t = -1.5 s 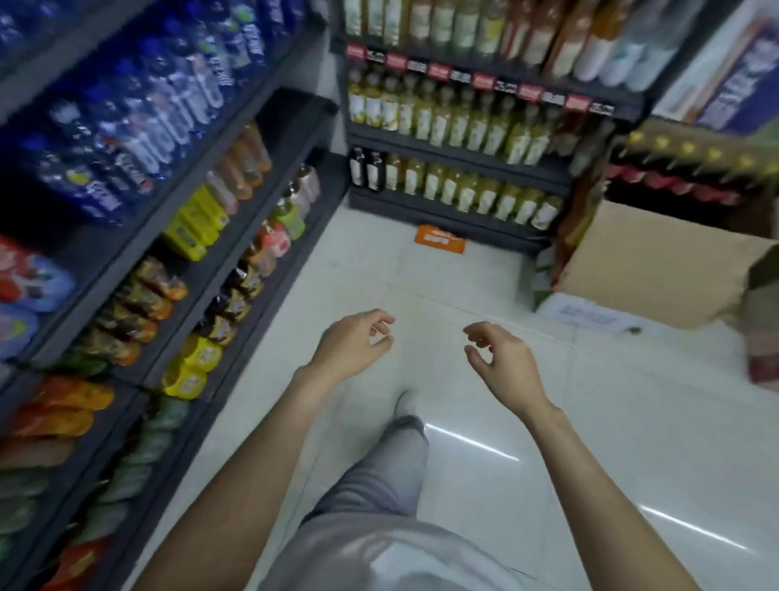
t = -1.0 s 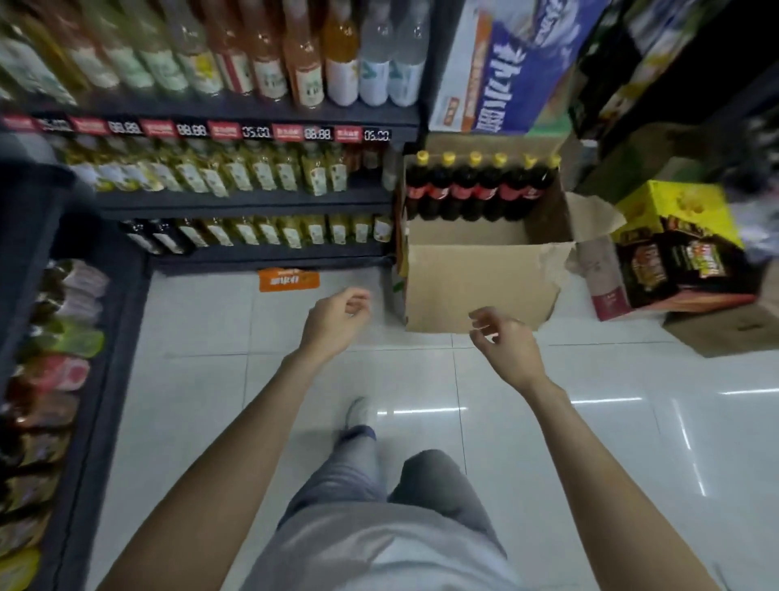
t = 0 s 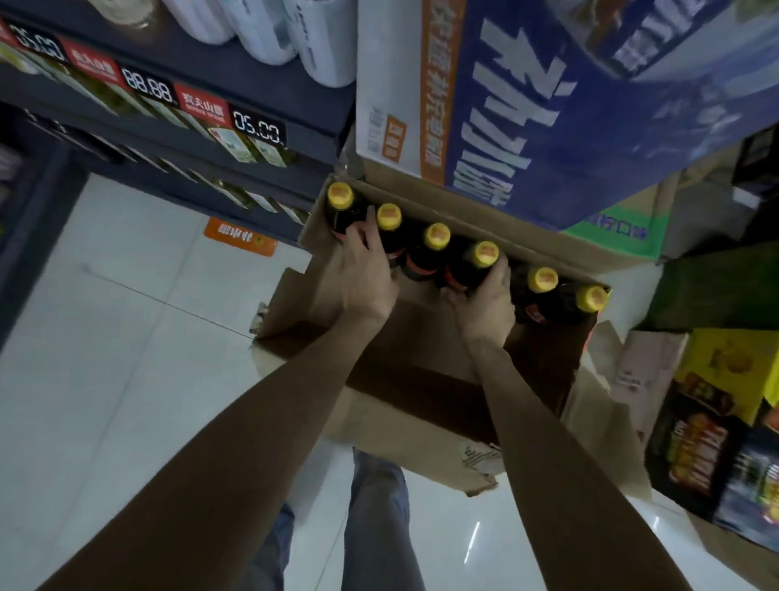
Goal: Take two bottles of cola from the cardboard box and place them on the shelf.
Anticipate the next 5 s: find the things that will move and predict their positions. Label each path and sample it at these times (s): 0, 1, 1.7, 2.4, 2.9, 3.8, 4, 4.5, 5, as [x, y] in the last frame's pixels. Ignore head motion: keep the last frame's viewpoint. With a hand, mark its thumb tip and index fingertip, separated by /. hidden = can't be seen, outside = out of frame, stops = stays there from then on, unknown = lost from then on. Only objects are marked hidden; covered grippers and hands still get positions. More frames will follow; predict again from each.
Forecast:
yellow-capped cola bottle: [388, 238] [67, 481] hidden hidden hidden hidden hidden hidden hidden
yellow-capped cola bottle: [469, 271] [296, 502] hidden hidden hidden hidden hidden hidden hidden
left hand: [395, 272]/[369, 212] [99, 525]/[24, 400] unknown
right hand: [447, 287]/[497, 252] [234, 556]/[325, 424] unknown

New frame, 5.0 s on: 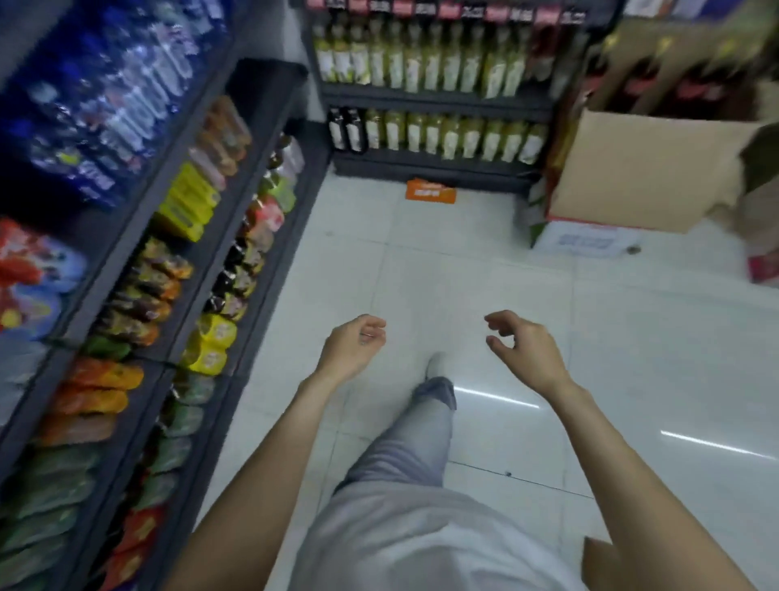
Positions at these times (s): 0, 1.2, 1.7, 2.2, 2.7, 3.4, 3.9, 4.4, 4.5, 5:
yellow-capped cola bottle: [593, 79] [593, 79] [595, 76] [644, 19] [545, 120] [52, 499] outside outside outside outside
yellow-capped cola bottle: [638, 83] [638, 83] [646, 82] [713, 18] [581, 58] [22, 326] outside outside outside outside
left hand: [384, 336]/[387, 329] [625, 81]/[604, 76] [608, 81]/[580, 83] [663, 20]/[630, 28] [546, 97]/[514, 123] [67, 453]/[29, 500] outside outside outside outside
right hand: [488, 339]/[485, 321] [658, 86]/[665, 77] [633, 90]/[649, 82] [698, 40]/[716, 9] [571, 66]/[562, 45] [13, 344]/outside outside outside outside outside

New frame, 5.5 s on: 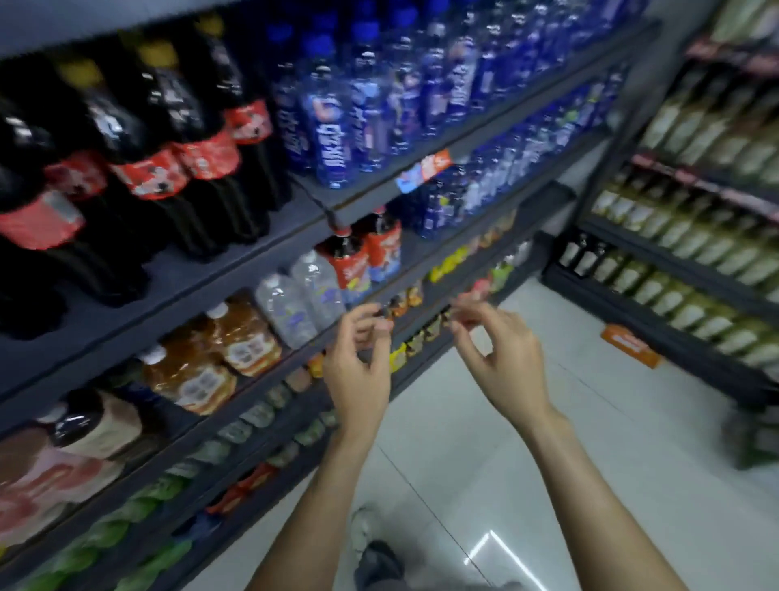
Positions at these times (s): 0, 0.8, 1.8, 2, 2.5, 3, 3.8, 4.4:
yellow-capped cola bottle: outside outside outside outside outside outside [774, 463] [240, 388]
left hand: [382, 320]/[383, 307] outside outside outside outside outside outside [205, 570]/outside
right hand: [455, 321]/[451, 307] outside outside outside outside outside outside [195, 408]/[177, 347]

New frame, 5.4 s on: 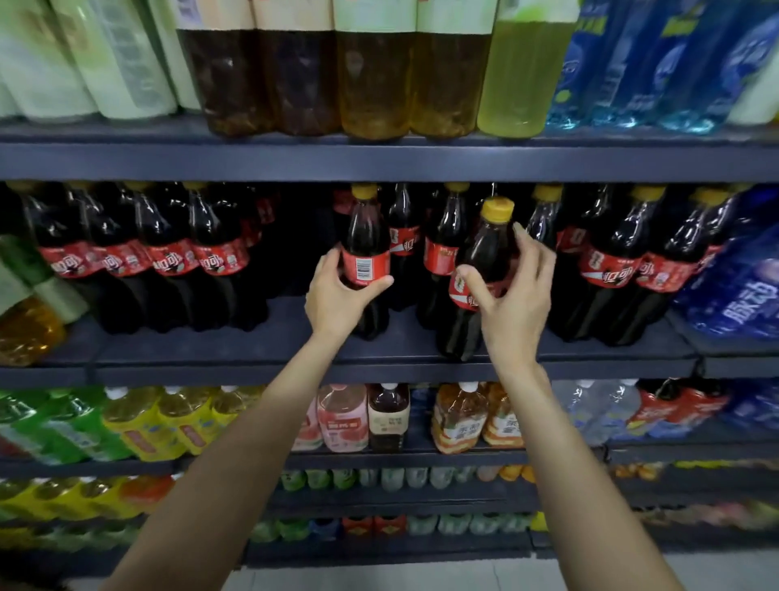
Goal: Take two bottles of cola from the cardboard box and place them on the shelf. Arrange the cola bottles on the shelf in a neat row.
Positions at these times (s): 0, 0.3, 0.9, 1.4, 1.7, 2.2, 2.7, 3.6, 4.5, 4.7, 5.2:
yellow-capped cola bottle: [443, 257] [443, 257] [443, 257] [443, 257] [443, 257] [443, 257] [443, 257] [443, 257] [443, 257] [443, 257] [431, 271]
yellow-capped cola bottle: [365, 266] [360, 264] [359, 259] [358, 248] [360, 247] [333, 253] [301, 222] [296, 201] [288, 204] [288, 204] hidden
yellow-capped cola bottle: [477, 284] [475, 283] [411, 271] [410, 268] [408, 269] [408, 269] [408, 269] [408, 269] [408, 269] [413, 269] [315, 240]
left hand: [394, 275]/[351, 249] [387, 280]/[348, 245] [375, 306]/[346, 247] [371, 293]/[335, 245] [344, 289]/[320, 252] [342, 264]/[321, 229] [229, 280]/[185, 242] [245, 290]/[195, 248] [396, 317]/[366, 263] [431, 306]/[395, 256] [336, 269]/[291, 239]
right hand: [463, 261]/[515, 228] [443, 306]/[514, 246] [389, 295]/[437, 238] [399, 297]/[440, 257] [346, 313]/[373, 264] [335, 298]/[361, 267] [287, 258]/[328, 230] [301, 243]/[320, 197] [432, 302]/[432, 280] [453, 296]/[484, 260] [409, 315]/[462, 264]

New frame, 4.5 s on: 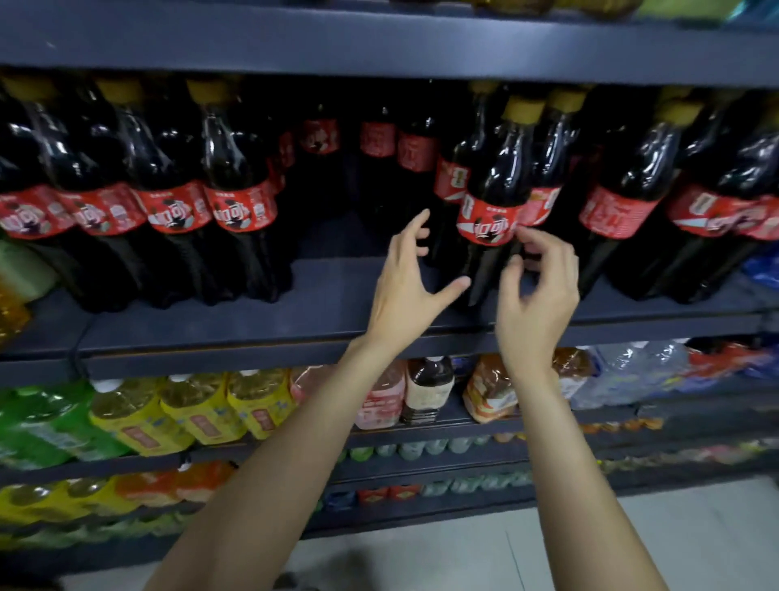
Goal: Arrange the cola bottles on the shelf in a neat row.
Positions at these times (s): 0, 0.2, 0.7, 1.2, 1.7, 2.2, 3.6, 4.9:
yellow-capped cola bottle: [453, 182] [453, 182] [453, 182] [453, 182] [453, 182] [453, 182] [432, 194] [306, 209]
yellow-capped cola bottle: [542, 202] [542, 202] [518, 221] [422, 205] [405, 195] [354, 190] [336, 176] [336, 176]
yellow-capped cola bottle: [489, 218] [489, 220] [348, 187] [319, 159] [313, 156] [310, 154] [310, 154] hidden
yellow-capped cola bottle: hidden hidden [500, 158] [500, 158] [500, 158] [500, 158] [490, 158] [426, 187]
left hand: [467, 279]/[427, 213] [507, 264]/[458, 205] [378, 223]/[319, 186] [349, 191]/[290, 167] [339, 223]/[299, 170] [274, 247]/[233, 208] [454, 227]/[401, 180] [337, 237]/[283, 200]
right hand: [522, 259]/[522, 231] [532, 252]/[572, 207] [482, 276]/[551, 211] [401, 260]/[455, 193] [379, 246]/[433, 185] [337, 240]/[385, 173] [486, 201]/[523, 146] [407, 231]/[456, 147]

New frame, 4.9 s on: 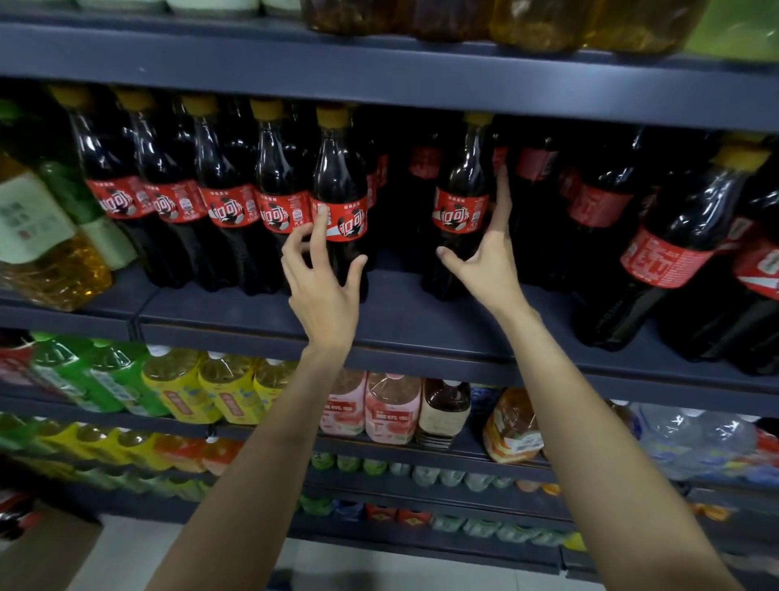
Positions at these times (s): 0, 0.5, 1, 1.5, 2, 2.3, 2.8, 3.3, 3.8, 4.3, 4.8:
yellow-capped cola bottle: [461, 211] [518, 194] [528, 189] stops
yellow-capped cola bottle: [425, 162] [425, 162] [425, 162] [425, 162] [429, 164] [429, 194] [431, 200] [418, 166] [419, 157] [412, 155] [412, 155]
yellow-capped cola bottle: [499, 161] [499, 161] [499, 161] [499, 161] [499, 161] [499, 161] [499, 161] [499, 161] [499, 161] [499, 161] [485, 184]
left hand: [364, 248]/[320, 208] [361, 266]/[320, 210] [352, 261]/[311, 217] [428, 243]/[413, 194] [436, 202]/[400, 166] [431, 236]/[397, 188] [456, 199]/[401, 167] [356, 246]/[349, 206] [354, 247]/[339, 200] [352, 249]/[343, 205] [467, 224]/[443, 171]
right hand: [435, 251]/[494, 175] [491, 232]/[560, 167] [464, 238]/[475, 190] [450, 256]/[436, 231] [466, 258]/[459, 249] [451, 233]/[464, 182] [413, 251]/[445, 205] [406, 207]/[444, 164] [407, 209]/[438, 158] [407, 227]/[411, 180] [497, 237]/[547, 188]

